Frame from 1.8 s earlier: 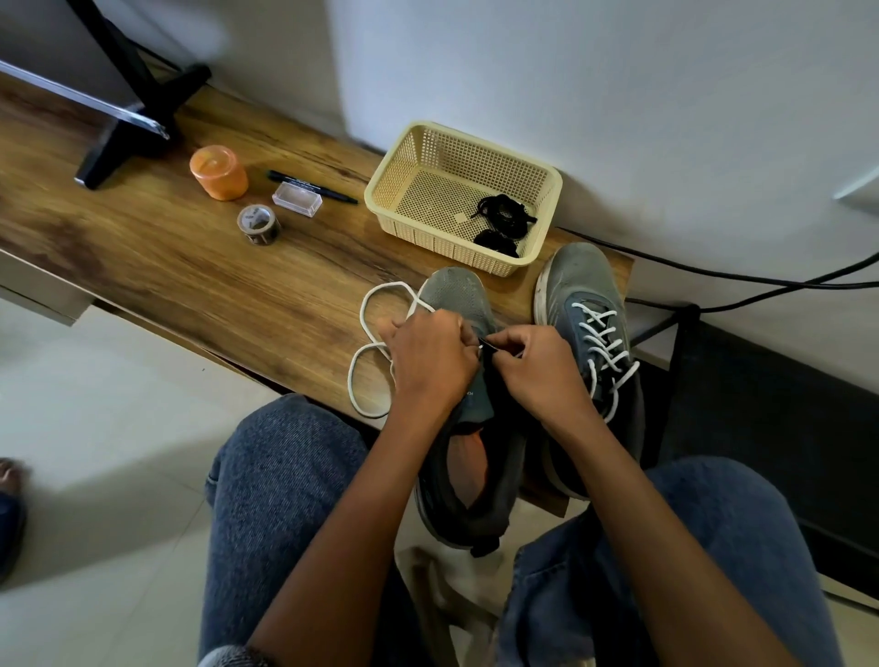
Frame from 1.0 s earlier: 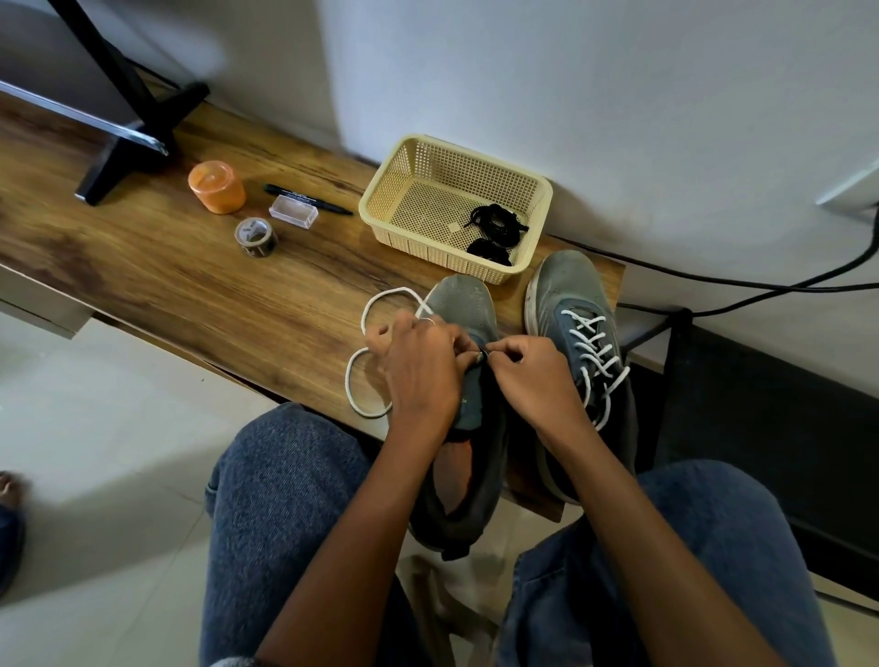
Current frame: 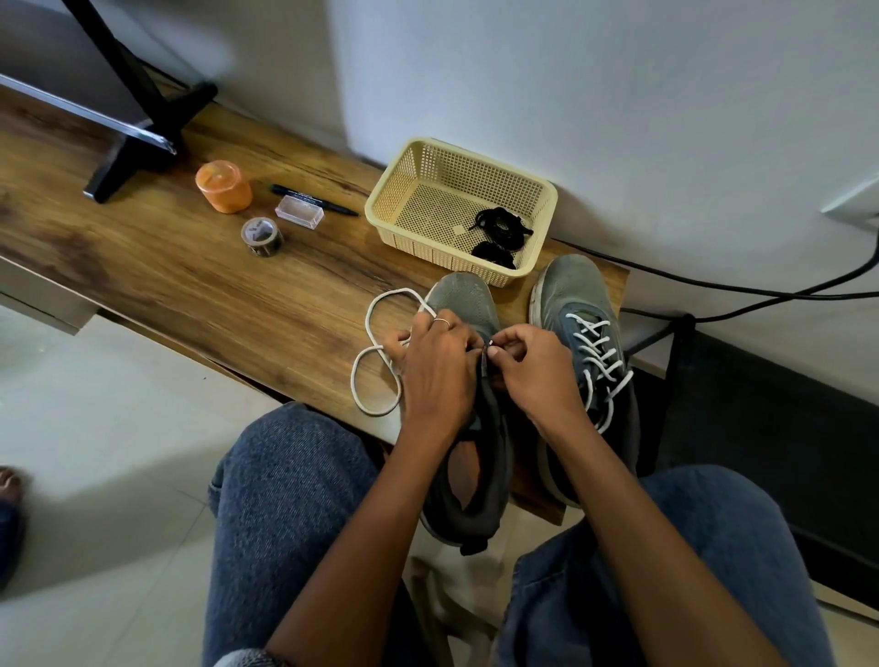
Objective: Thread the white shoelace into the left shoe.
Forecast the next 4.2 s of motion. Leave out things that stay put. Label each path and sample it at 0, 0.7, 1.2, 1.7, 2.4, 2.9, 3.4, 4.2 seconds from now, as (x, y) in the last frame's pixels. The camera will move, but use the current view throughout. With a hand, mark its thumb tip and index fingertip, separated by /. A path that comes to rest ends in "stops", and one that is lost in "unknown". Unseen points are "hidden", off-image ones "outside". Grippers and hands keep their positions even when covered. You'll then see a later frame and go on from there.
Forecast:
white shoelace: (376, 347) (376, 345) (504, 346) (525, 358) (539, 375) (563, 428) (575, 462) (714, 256)
left hand: (478, 341)/(481, 347) (490, 341)/(473, 327) (486, 344)/(451, 313) (414, 304)/(397, 288) (379, 201)/(375, 201) outside unknown
right hand: (489, 346)/(488, 342) (528, 329)/(519, 326) (631, 219)/(616, 219) (862, 23)/(851, 10) outside outside outside unknown

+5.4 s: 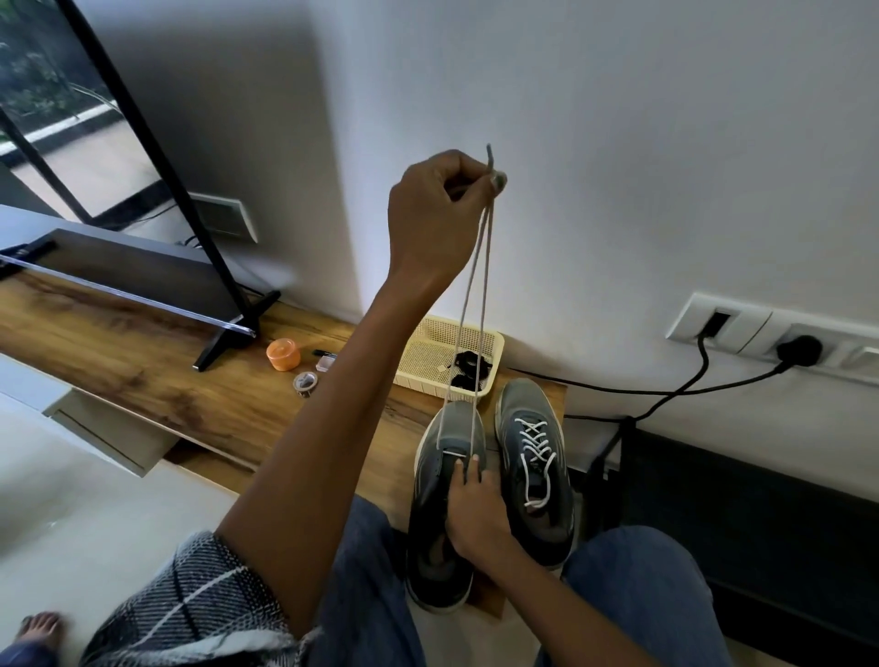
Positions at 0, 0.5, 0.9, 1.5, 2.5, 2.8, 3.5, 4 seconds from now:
white shoelace: (475, 337) (463, 324) (476, 330) (488, 327) (472, 302) (457, 301) (479, 319) (489, 325)
left hand: (497, 176)/(493, 186) (475, 173)/(469, 177) (499, 162)/(493, 166) (502, 164)/(507, 160) (504, 120)/(512, 130) (472, 110)/(483, 119) (526, 137)/(531, 141) (542, 151)/(553, 144)
right hand: (456, 514)/(466, 452) (474, 378)/(470, 400) (495, 181)/(487, 184) (512, 178)/(502, 192) (449, 467)/(463, 454) (449, 469)/(461, 458) (524, 174)/(515, 169) (522, 177)/(521, 175)

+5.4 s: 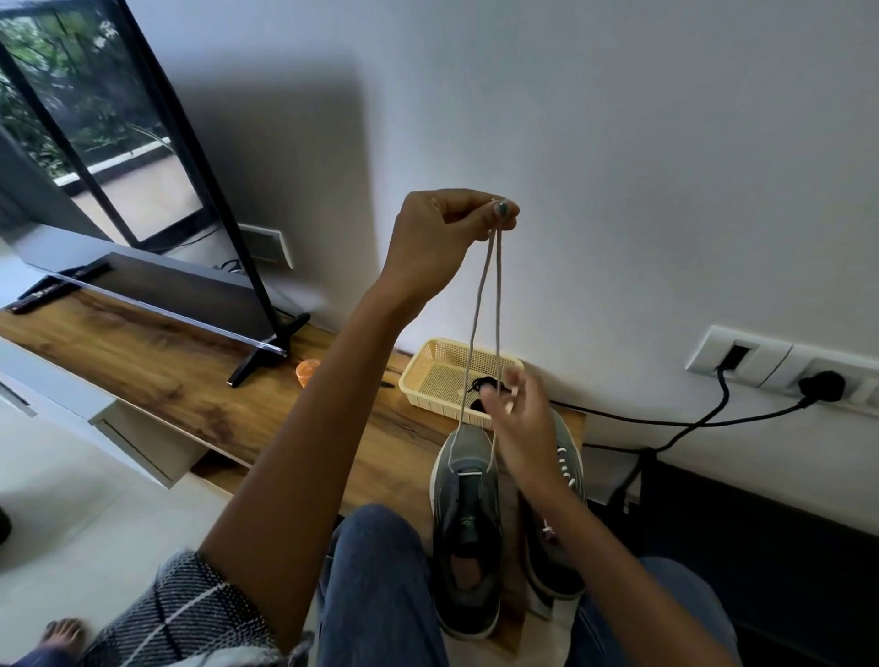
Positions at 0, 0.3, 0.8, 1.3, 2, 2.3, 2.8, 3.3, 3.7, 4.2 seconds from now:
white shoelace: (488, 347) (488, 369) (431, 466) (465, 475) (462, 481) stops
left hand: (503, 203)/(513, 203) (495, 248)/(502, 247) (279, 333)/(288, 314) (474, 477)/(446, 480) (439, 491)/(442, 508) (441, 489)/(449, 496) (447, 487)/(453, 492) (450, 485)/(452, 484) (451, 483)/(452, 493) (443, 482)/(447, 488)
right hand: (481, 388)/(496, 369) (505, 283)/(497, 282) (516, 404)/(507, 397) (470, 476)/(470, 476) (464, 485)/(463, 489) stops

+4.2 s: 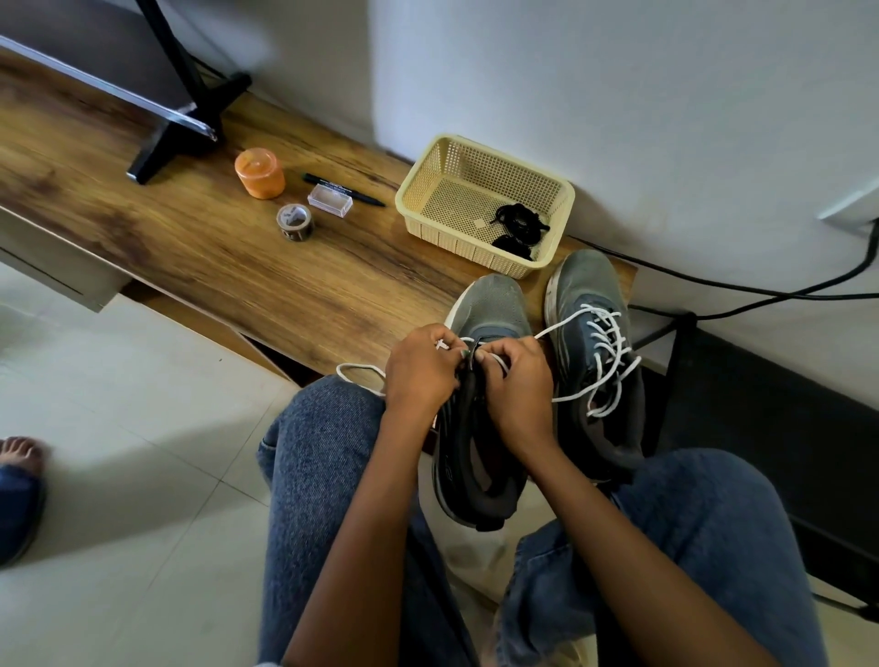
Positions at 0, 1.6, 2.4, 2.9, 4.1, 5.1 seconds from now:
white shoelace: (481, 348) (444, 350) (473, 347) (469, 350) (475, 348) (492, 366)
left hand: (459, 343)/(464, 352) (326, 290)/(314, 277) (419, 333)/(407, 338) (430, 372)/(392, 363) (440, 357)/(422, 366) (469, 215)/(488, 217)
right hand: (484, 351)/(477, 354) (495, 398)/(487, 346) (513, 394)/(532, 351) (517, 389)/(536, 352) (535, 390)/(533, 365) (527, 352)/(519, 327)

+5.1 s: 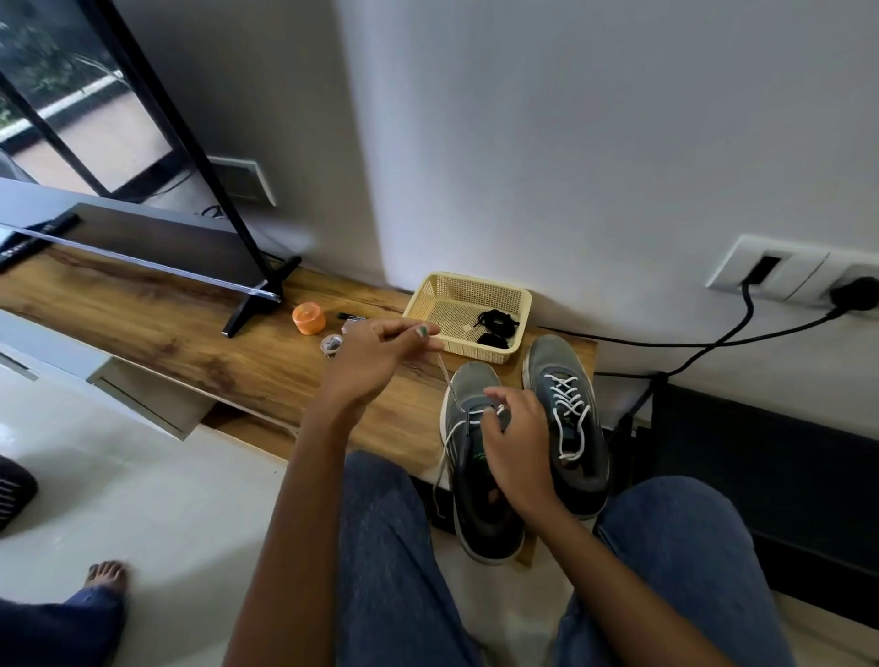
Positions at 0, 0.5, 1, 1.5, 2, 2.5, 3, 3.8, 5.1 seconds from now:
white shoelace: (453, 413) (470, 392) (489, 419) (484, 406) (486, 418) (482, 417) (490, 413) stops
left hand: (423, 327)/(438, 326) (454, 341)/(462, 321) (509, 422)/(522, 390) (481, 397)/(483, 402) (480, 425)/(485, 420) (489, 420)/(488, 421) (482, 423)/(483, 419) (485, 421)/(482, 425) (493, 417)/(491, 414)
right hand: (489, 408)/(482, 392) (489, 386)/(466, 395) (518, 424)/(522, 422) (528, 396)/(514, 405) (511, 406)/(488, 399) (509, 410)/(498, 402) (508, 425)/(510, 428) (514, 429)/(496, 425) (515, 428)/(502, 427)

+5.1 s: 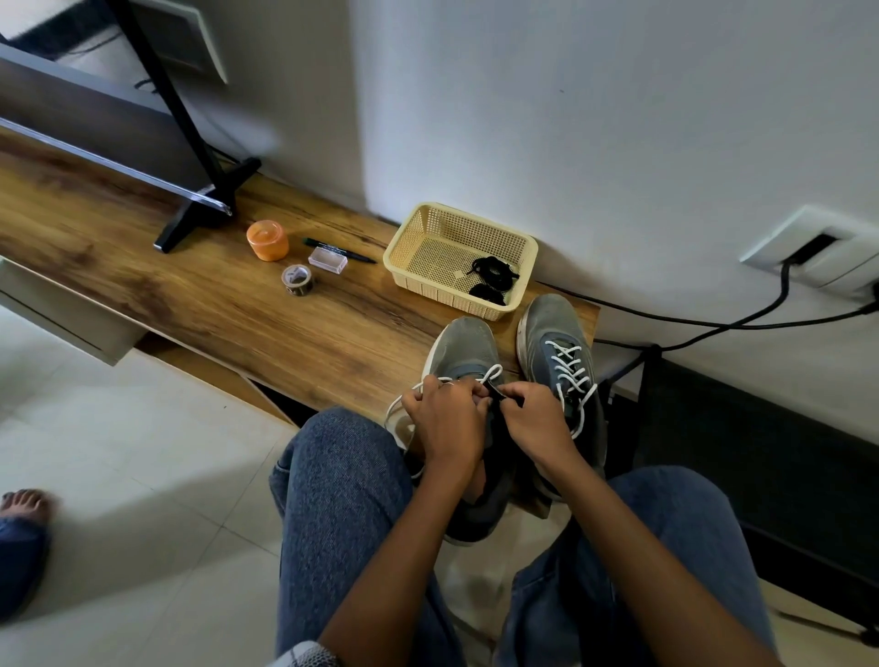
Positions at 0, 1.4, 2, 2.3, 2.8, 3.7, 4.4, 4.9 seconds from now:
right hand: (509, 401)/(492, 397) (507, 402)/(483, 397) (511, 400)/(489, 391) (508, 401)/(492, 385) (505, 400)/(489, 389) (507, 402)/(492, 394) (510, 385)/(498, 396) (502, 383)/(499, 389)

